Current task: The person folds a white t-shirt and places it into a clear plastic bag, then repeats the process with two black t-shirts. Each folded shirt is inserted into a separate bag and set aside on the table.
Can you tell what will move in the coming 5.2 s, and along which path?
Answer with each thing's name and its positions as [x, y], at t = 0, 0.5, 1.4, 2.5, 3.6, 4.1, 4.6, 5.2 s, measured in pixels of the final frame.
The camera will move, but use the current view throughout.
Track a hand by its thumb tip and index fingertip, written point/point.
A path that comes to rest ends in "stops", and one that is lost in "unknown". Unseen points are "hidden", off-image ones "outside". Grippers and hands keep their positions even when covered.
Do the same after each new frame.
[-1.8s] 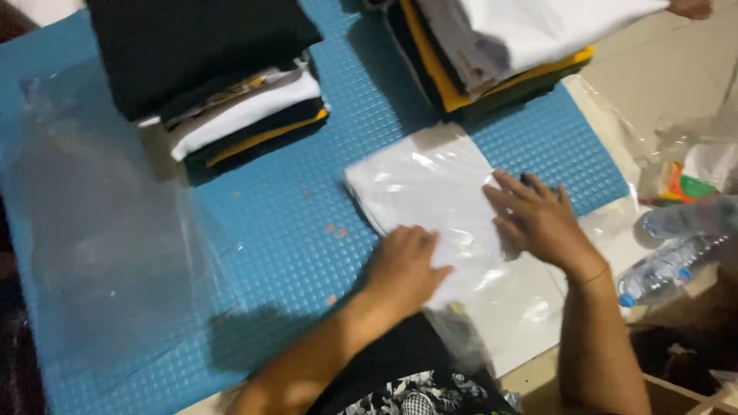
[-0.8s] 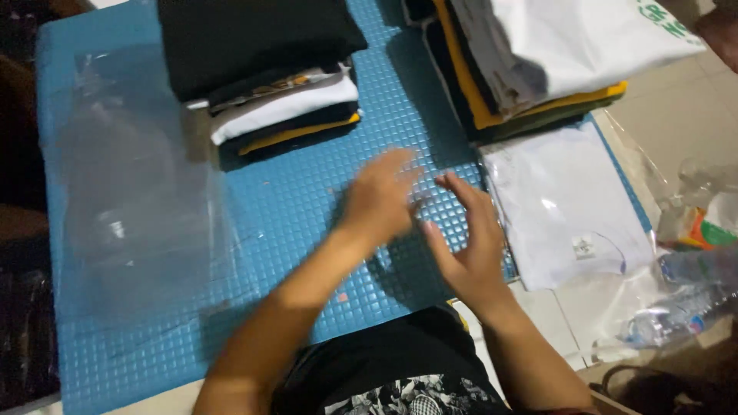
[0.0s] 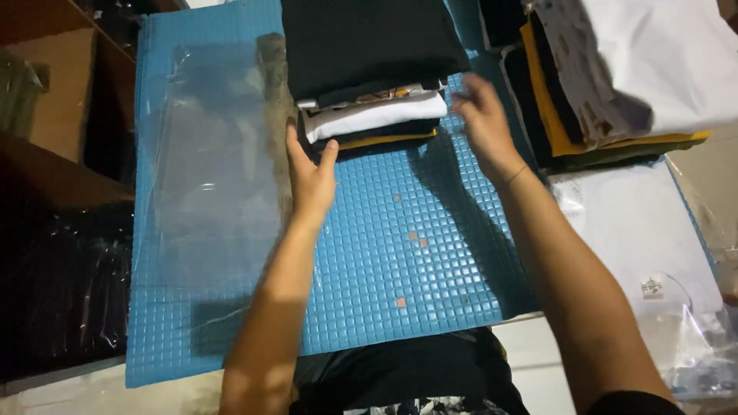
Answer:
folded black t-shirt with blue tag: [371, 40] [364, 37] [375, 61] [398, 243] [406, 231] [388, 258] [390, 231] [385, 225]
left hand: [337, 140]/[293, 126] [322, 88]/[323, 62] [343, 114]/[357, 83] [360, 240]/[357, 213] [368, 272]/[385, 260] [362, 286]/[335, 274] [355, 251]/[337, 230] [361, 258]/[375, 240]
right hand: [451, 110]/[460, 77] [423, 74]/[417, 39] [445, 105]/[397, 79] [437, 247]/[439, 235] [469, 250]/[477, 232] [434, 269]/[455, 255] [429, 226]/[444, 209] [380, 282]/[396, 248]

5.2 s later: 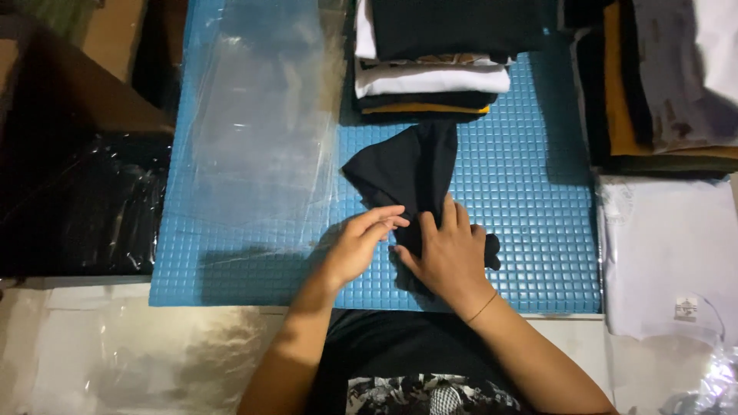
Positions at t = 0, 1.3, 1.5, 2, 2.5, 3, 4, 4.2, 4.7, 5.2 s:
folded black t-shirt with blue tag: [417, 196] [425, 192] [433, 191] [436, 193] [392, 263] [398, 214] [390, 240] [394, 232] [353, 218] [362, 211]
clear plastic bag: [263, 127] [265, 133] [266, 134] [264, 133] [274, 123] [287, 133] [287, 162] [291, 167] [306, 175] [362, 208]
left hand: [388, 224]/[404, 209] [335, 230]/[314, 189] [313, 219]/[320, 191] [297, 186]/[287, 183] [329, 203]/[314, 167] [363, 194]/[367, 180] [345, 221]/[305, 168] [382, 245]/[347, 175] [313, 247]/[338, 203] [310, 237]/[361, 207]
right hand: [402, 252]/[424, 221] [438, 241]/[447, 224] [449, 238]/[451, 209] [467, 230]/[452, 206] [452, 280]/[425, 260] [419, 245]/[403, 223] [405, 249]/[401, 249] [400, 241]/[395, 253] [398, 272]/[382, 244] [408, 277]/[397, 238]

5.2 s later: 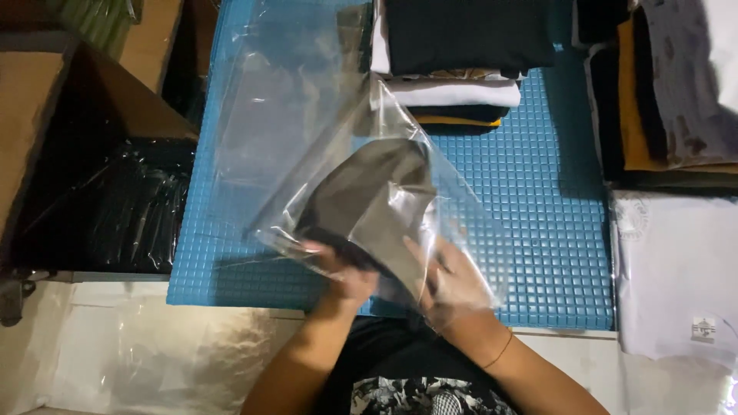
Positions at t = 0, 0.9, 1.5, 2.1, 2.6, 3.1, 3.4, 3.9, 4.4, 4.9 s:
folded black t-shirt with blue tag: [375, 217] [373, 226] [427, 226] [435, 233] [441, 240] [433, 246] [435, 244] [440, 253] [439, 235] [432, 232]
clear plastic bag: [375, 213] [367, 215] [437, 238] [442, 240] [447, 246] [442, 252] [443, 252] [449, 258] [447, 241] [442, 241]
left hand: [324, 241]/[375, 213] [316, 241]/[354, 206] [259, 234]/[265, 200] [393, 240]/[390, 202] [400, 222]/[392, 189] [410, 208]/[410, 166] [411, 213]/[410, 166] [419, 224]/[424, 181] [416, 207]/[419, 164] [452, 285]/[459, 234]
right hand: [419, 283]/[409, 244] [399, 252]/[391, 263] [438, 240]/[449, 206] [445, 277]/[442, 233] [454, 274]/[446, 231] [429, 305]/[422, 233] [410, 276]/[418, 202] [416, 276]/[426, 205] [485, 298]/[484, 266] [511, 305]/[497, 288]

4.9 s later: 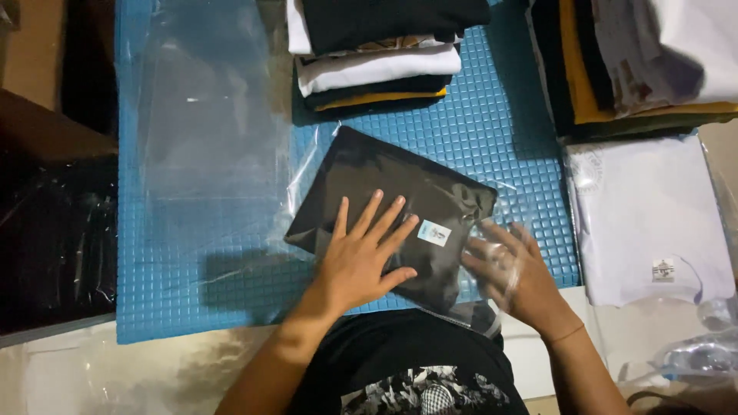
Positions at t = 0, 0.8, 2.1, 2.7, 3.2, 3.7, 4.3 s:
folded black t-shirt with blue tag: [390, 219] [333, 216] [226, 116] [350, 228] [356, 220] [513, 212] [668, 222]
clear plastic bag: [401, 226] [342, 238] [233, 112] [362, 255] [369, 251] [524, 245] [693, 247]
left hand: [417, 272]/[416, 217] [294, 322]/[322, 294] outside/[45, 90] [316, 250]/[302, 213] [300, 257]/[278, 258] [442, 257]/[431, 233] [610, 260]/[583, 223]
right hand: [480, 278]/[464, 265] [448, 262]/[428, 237] outside [445, 214]/[434, 186] [417, 211]/[430, 202] [579, 255]/[589, 250] outside

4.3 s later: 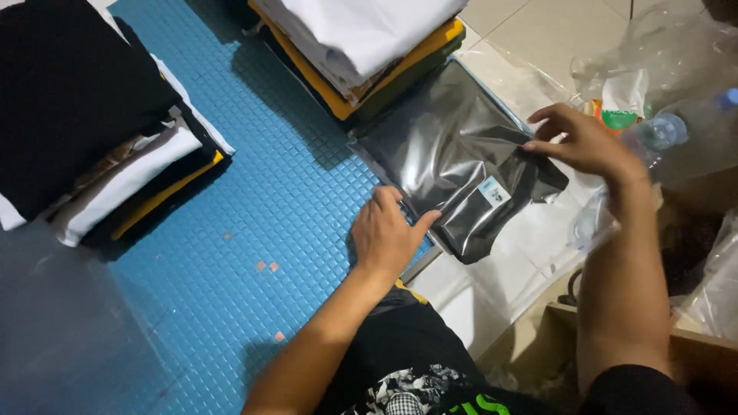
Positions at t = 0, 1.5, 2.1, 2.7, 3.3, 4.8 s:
folded black t-shirt with blue tag: [458, 159] [361, 234] stops
clear plastic bag: [473, 175] [342, 273] stops
folded black t-shirt with white tag: [72, 98] [33, 149] [222, 284] [238, 268] [233, 277] [233, 263]
clear plastic bag: [69, 334] [69, 334] [69, 334] [69, 334] [69, 334] [32, 337]
left hand: [439, 214]/[401, 197] [29, 238]/[5, 180] [230, 379]/[228, 341] [224, 354]/[228, 310] [246, 316]/[209, 297] [91, 389]/[76, 372]
right hand: [531, 148]/[534, 127] [126, 136]/[49, 129] [304, 331]/[265, 311] [265, 282]/[274, 248] [273, 259]/[289, 237] [272, 297]/[255, 277]

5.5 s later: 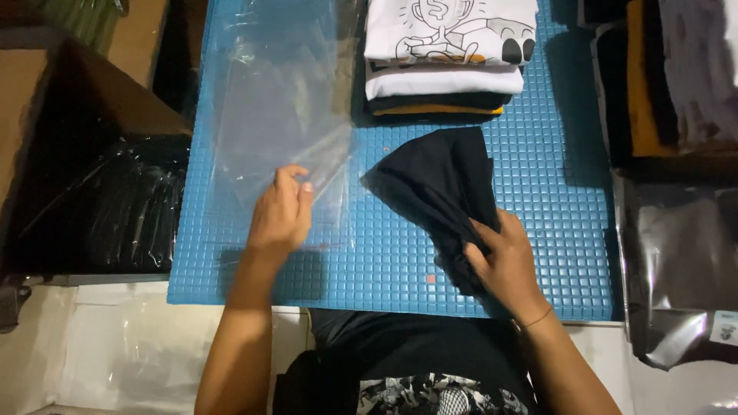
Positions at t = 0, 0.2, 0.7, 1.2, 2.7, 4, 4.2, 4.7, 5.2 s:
folded black t-shirt with white tag: [447, 196] [453, 201] [455, 203] [396, 279] [418, 216] [405, 197] [410, 195] [415, 193] [439, 201]
clear plastic bag: [283, 133] [290, 142] [285, 153] [289, 145] [315, 147] [391, 169] [396, 175] [401, 186] [377, 215]
left hand: [308, 190]/[303, 176] [325, 215]/[324, 206] [321, 227]/[311, 215] [339, 197]/[324, 201] [371, 215]/[370, 204] [421, 235]/[436, 208] [439, 252]/[462, 230] [448, 321]/[438, 267] [322, 235]/[336, 218]
right hand: [467, 242]/[464, 220] [476, 244]/[474, 223] [478, 246]/[477, 228] [458, 316]/[446, 302] [447, 263]/[441, 241] [442, 267]/[444, 250] [448, 261]/[451, 245] [459, 255]/[456, 244] [468, 269]/[466, 255]

